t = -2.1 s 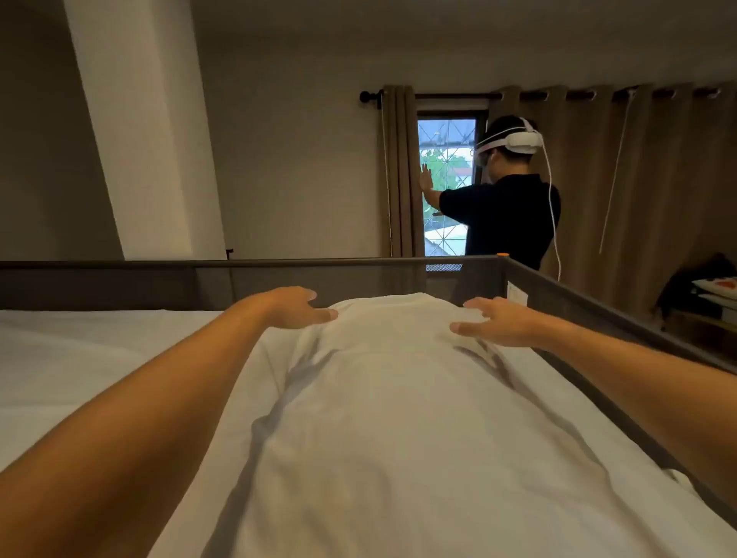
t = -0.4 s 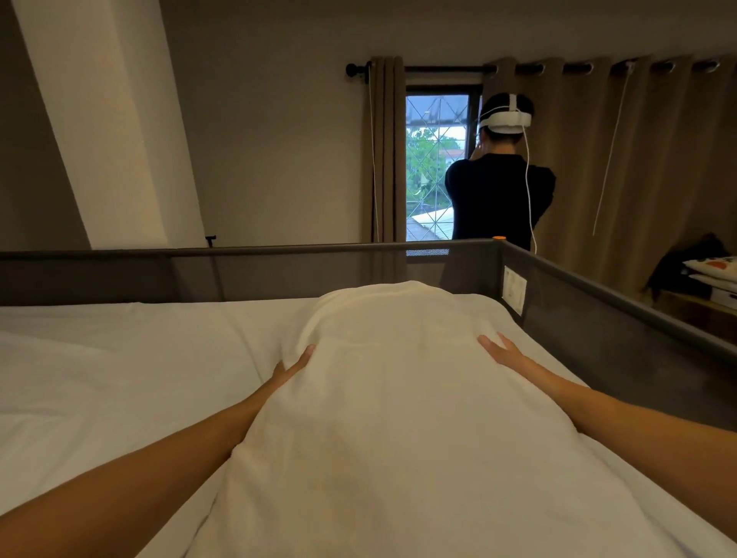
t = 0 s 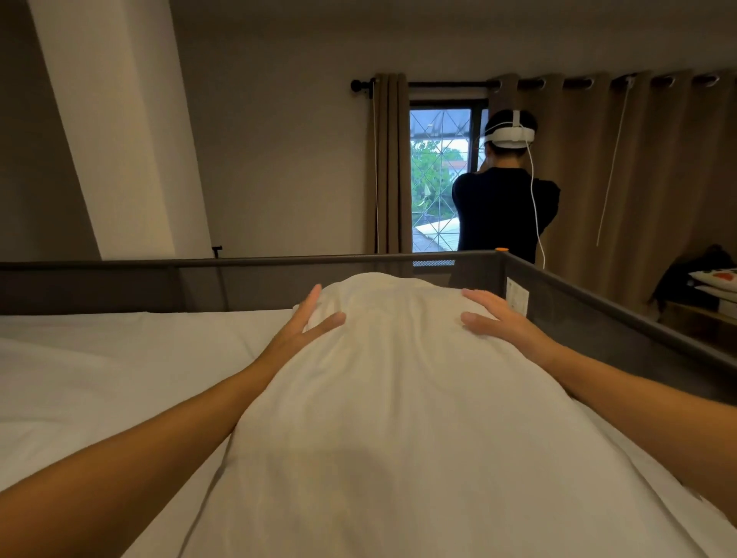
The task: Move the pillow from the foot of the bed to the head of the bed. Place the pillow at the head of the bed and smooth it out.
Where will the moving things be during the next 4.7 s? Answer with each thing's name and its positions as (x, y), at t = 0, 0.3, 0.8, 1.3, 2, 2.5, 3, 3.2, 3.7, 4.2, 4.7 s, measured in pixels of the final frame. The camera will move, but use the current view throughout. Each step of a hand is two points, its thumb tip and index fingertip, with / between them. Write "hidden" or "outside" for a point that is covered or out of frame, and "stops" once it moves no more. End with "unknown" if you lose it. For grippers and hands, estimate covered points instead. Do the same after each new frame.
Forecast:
white pillow: (415, 408) (419, 370) (360, 289) hidden hidden hidden hidden hidden hidden hidden hidden
left hand: (347, 312)/(332, 279) (352, 270)/(334, 229) outside unknown
right hand: (454, 313)/(455, 283) (460, 283)/(457, 237) (442, 53)/outside unknown

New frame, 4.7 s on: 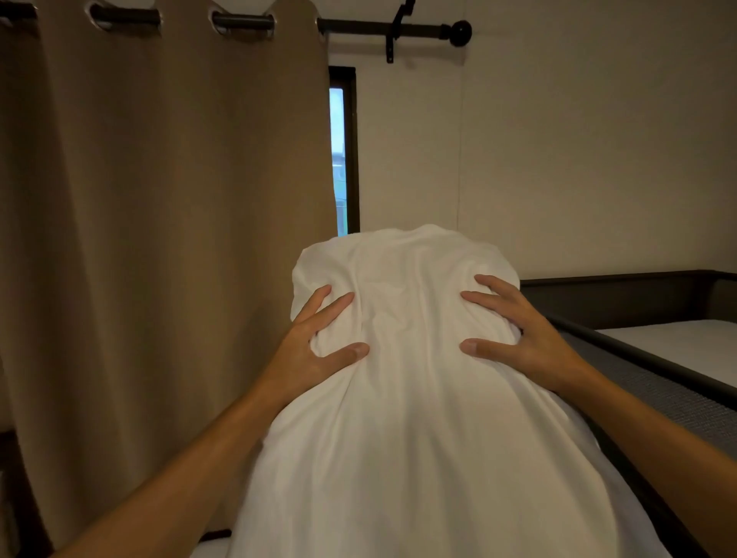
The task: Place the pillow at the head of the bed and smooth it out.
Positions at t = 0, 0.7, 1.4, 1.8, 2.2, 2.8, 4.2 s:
white pillow: (420, 394) (480, 326) (461, 285) (490, 290) (519, 287) (542, 275) (607, 306)
left hand: (366, 348)/(352, 294) (436, 286)/(431, 244) (447, 243)/(457, 215) (483, 248)/(493, 223) (505, 246)/(516, 224) (535, 228)/(548, 212) (628, 260)/(640, 251)
right hand: (466, 348)/(460, 295) (524, 287)/(524, 246) (514, 243)/(527, 214) (553, 249)/(564, 224) (579, 247)/(593, 224) (607, 223)/(622, 209) (678, 265)/(703, 257)

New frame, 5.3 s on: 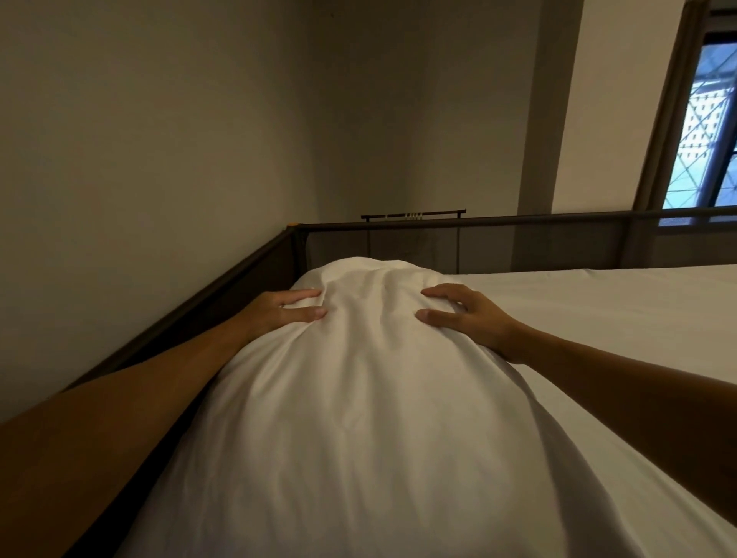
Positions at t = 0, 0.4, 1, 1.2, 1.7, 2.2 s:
left hand: (329, 315)/(325, 290) (320, 310)/(313, 301) (328, 311)/(328, 299) (302, 314)/(299, 301) (341, 337)/(344, 311) (362, 356)/(368, 319)
right hand: (417, 309)/(422, 289) (428, 315)/(429, 305) (402, 310)/(402, 298) (434, 309)/(436, 306) (395, 334)/(398, 314) (387, 361)/(387, 325)

